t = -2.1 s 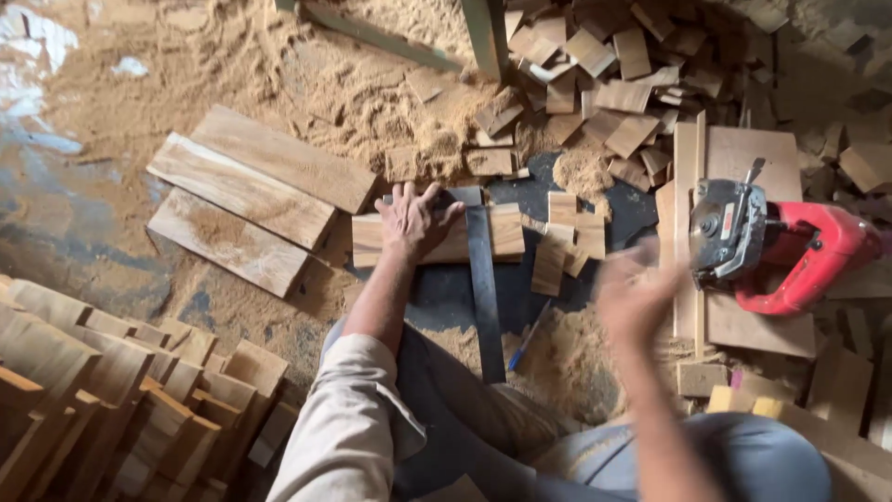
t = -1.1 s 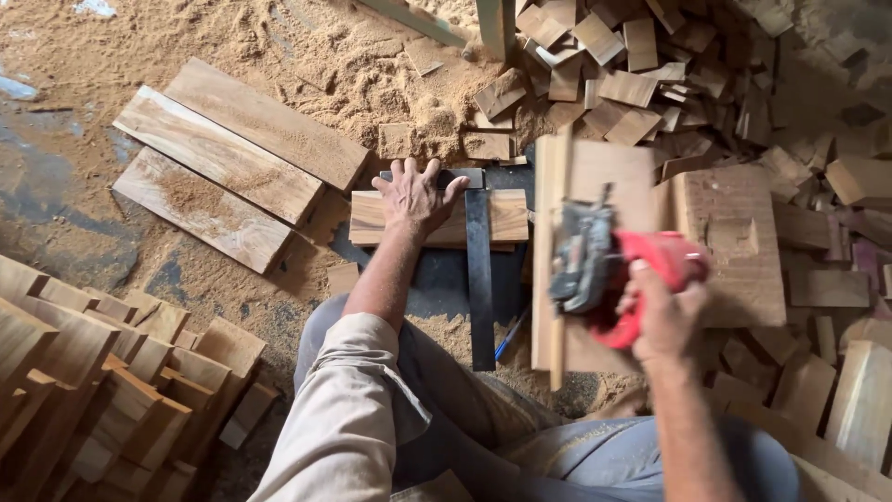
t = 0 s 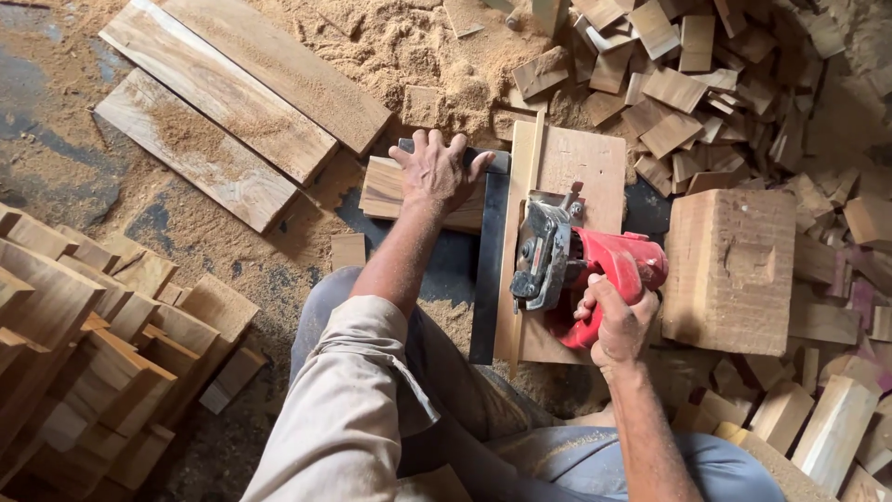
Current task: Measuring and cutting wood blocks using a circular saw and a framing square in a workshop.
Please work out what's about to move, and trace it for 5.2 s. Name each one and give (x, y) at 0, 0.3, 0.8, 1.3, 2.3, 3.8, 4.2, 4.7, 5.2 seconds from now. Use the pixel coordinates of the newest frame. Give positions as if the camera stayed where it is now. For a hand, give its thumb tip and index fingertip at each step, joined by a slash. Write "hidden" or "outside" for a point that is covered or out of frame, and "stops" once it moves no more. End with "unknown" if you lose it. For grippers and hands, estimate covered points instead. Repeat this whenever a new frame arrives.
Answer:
red circular saw with wooden base plate: (574, 258) (574, 256) (575, 247) (575, 236) (571, 206) (772, 263) (773, 251) stops
dark metal framing square: (492, 238) (493, 239) (494, 239) (493, 240) (491, 234) (495, 233) (495, 231) (493, 231) (507, 219)
left hand: (490, 154)/(459, 147) (491, 154)/(459, 150) (490, 155)/(460, 150) (488, 154)/(459, 151) (482, 152)/(458, 150) (490, 148)/(463, 138) (487, 143)/(462, 135) (485, 144)/(458, 140) (500, 145)/(474, 135)
right hand: (597, 276)/(596, 277) (599, 275)/(597, 274) (601, 267)/(601, 265) (601, 254)/(601, 250) (602, 216)/(602, 207) (824, 265)/(834, 246) (820, 260)/(862, 263) (544, 224)/(534, 145) (485, 281)/(491, 284)

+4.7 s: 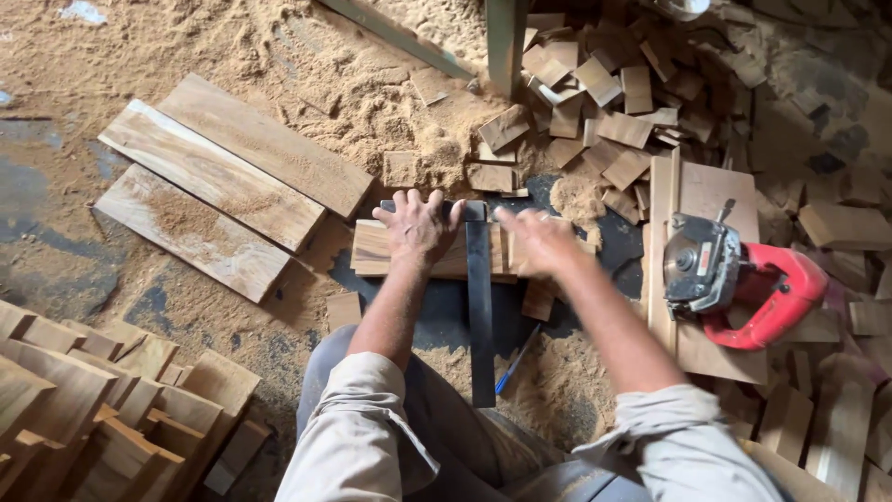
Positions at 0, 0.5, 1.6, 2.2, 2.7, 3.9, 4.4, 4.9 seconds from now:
red circular saw with wooden base plate: (730, 273) (730, 273) (730, 273) (730, 273) (724, 285) (552, 306) stops
dark metal framing square: (479, 283) (491, 270) (557, 239) (480, 282) (474, 290) stops
short striped wooden board: (440, 250) (440, 250) (438, 223) (433, 245) (431, 254) stops
left hand: (461, 204)/(436, 202) (475, 203)/(450, 196) (436, 241)/(435, 205) (469, 226)/(444, 195) (466, 233)/(433, 201) stops
right hand: (526, 270)/(506, 199) (478, 331)/(485, 333) (529, 321)/(533, 326) (511, 319)/(533, 309) (767, 278)/(767, 275) (574, 321)/(574, 320) stops

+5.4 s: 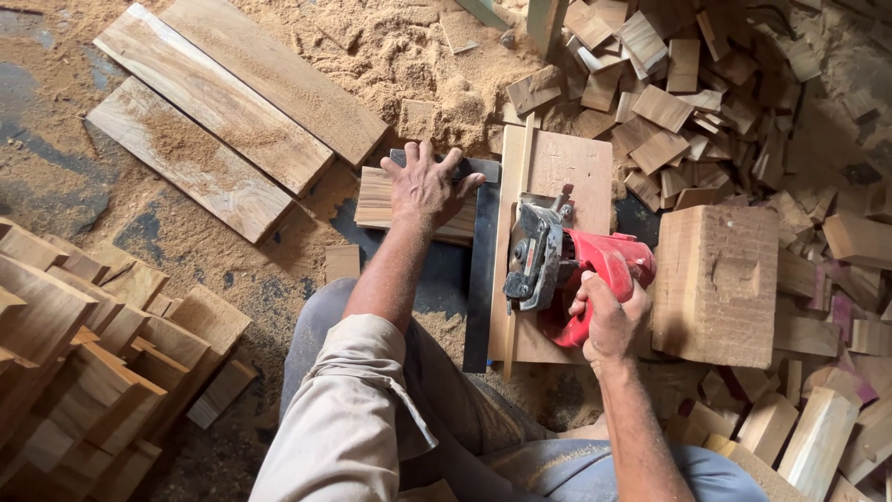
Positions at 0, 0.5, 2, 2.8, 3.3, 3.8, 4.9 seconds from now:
red circular saw with wooden base plate: (566, 258) (566, 246) (564, 201) (759, 300) (776, 291) (789, 298) (789, 298)
dark metal framing square: (484, 248) (484, 249) (484, 247) (492, 242) (493, 242) (494, 251) (632, 221)
short striped wooden board: (443, 205) (443, 205) (443, 205) (443, 205) (443, 205) (443, 205) (457, 172)
left hand: (481, 178)/(457, 155) (482, 178)/(457, 156) (482, 176)/(456, 155) (494, 174)/(467, 150) (490, 172)/(464, 150) (494, 178)/(468, 156) (445, 183)/(475, 145)
right hand: (590, 273)/(588, 272) (593, 258)/(592, 255) (597, 200)/(597, 194) (791, 309)/(800, 295) (816, 290)/(839, 285) (540, 238)/(550, 177) (567, 284)/(575, 290)

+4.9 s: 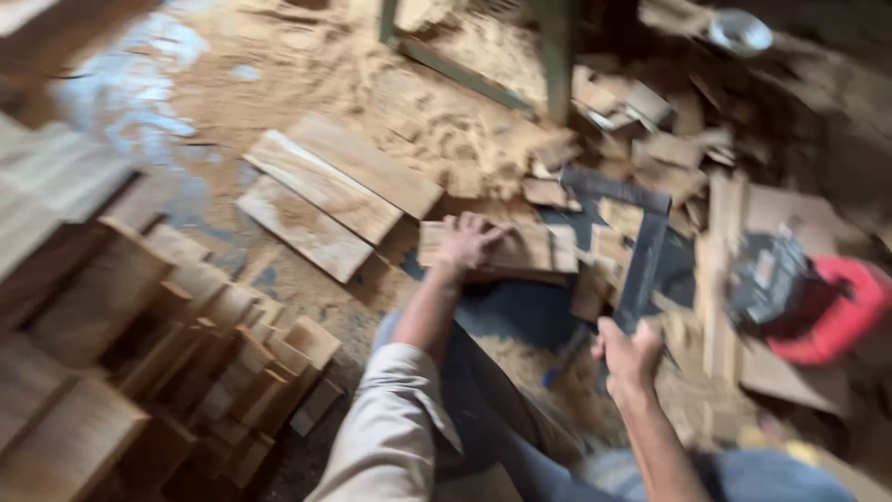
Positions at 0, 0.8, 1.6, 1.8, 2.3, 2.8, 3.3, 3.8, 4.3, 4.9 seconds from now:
red circular saw with wooden base plate: (789, 290) (789, 290) (789, 290) (791, 305) (737, 311) (577, 308) (579, 301) (577, 299) (577, 297) (576, 291)
dark metal framing square: (645, 258) (596, 274) (529, 295) (526, 298) (520, 301) stops
short striped wooden board: (499, 247) (486, 255) (487, 270) stops
left hand: (488, 254)/(508, 221) (505, 284)/(505, 238) (516, 244)/(496, 219) (514, 244)/(492, 224) (509, 244)/(483, 225) (504, 238)/(481, 231) stops
right hand: (600, 321)/(609, 326) (569, 339)/(574, 339) (702, 306)/(717, 299) (855, 321)/outside (767, 308)/(779, 300) (610, 319)/(611, 320) (611, 317)/(613, 315) (607, 312)/(609, 313) (606, 309)/(607, 309) (604, 302)/(606, 302)

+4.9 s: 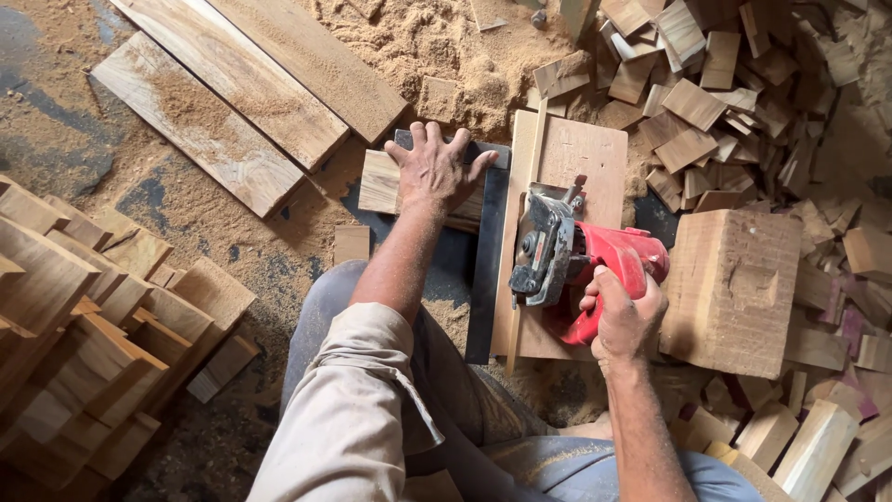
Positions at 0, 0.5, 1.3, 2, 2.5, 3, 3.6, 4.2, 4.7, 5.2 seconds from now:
red circular saw with wooden base plate: (574, 251) (572, 239) (568, 210) (570, 188) (653, 214) (810, 305) (796, 293) stops
dark metal framing square: (491, 234) (489, 234) (488, 235) (487, 233) (495, 230) (490, 227) (488, 230) (490, 191) (615, 195) (637, 211)
short striped wooden board: (447, 190) (447, 190) (447, 190) (447, 190) (447, 190) (447, 190) (447, 190) (447, 190) (463, 153) (453, 149)
left hand: (493, 155)/(461, 142) (490, 155)/(460, 142) (488, 154)/(458, 139) (488, 151)/(459, 137) (495, 149)/(466, 133) (491, 148)/(459, 123) (491, 145)/(459, 124) (489, 109)/(458, 90) (463, 186)/(493, 129) (457, 164)/(469, 133)
right hand: (602, 268)/(602, 267) (603, 254)/(603, 249) (605, 222)/(608, 211) (607, 190)/(607, 185) (699, 213)/(698, 201) (846, 311)/(862, 297) (524, 250)/(558, 224) (491, 233)/(499, 241) (557, 251)/(561, 253) (568, 282)/(576, 279)

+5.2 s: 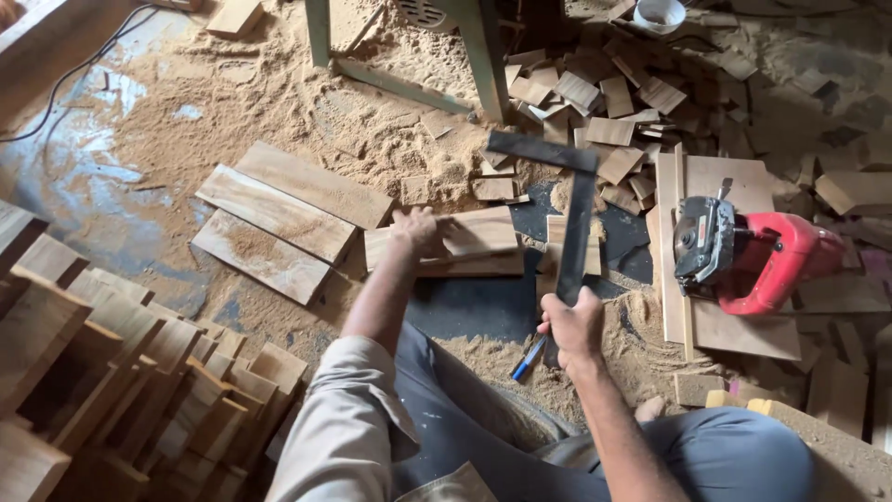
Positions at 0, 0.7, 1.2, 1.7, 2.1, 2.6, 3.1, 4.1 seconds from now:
red circular saw with wooden base plate: (736, 251) (736, 251) (729, 271) (644, 282) (526, 300) (521, 292) (519, 288) (516, 278)
dark metal framing square: (576, 230) (486, 283) (481, 294) (476, 297) stops
short striped wooden board: (440, 238) (448, 264) (442, 271) stops
left hand: (445, 247)/(449, 224) (462, 239)/(445, 217) (458, 243)/(440, 219) (458, 240)/(433, 224) (457, 240)/(431, 228) (458, 241)/(435, 231) stops
right hand: (547, 303)/(555, 299) (485, 337)/(500, 335) (778, 260)/(792, 254) (679, 285)/(694, 268) (559, 309)/(562, 307) (554, 302)/(556, 303) (554, 301)/(555, 302) (551, 289)/(553, 287)

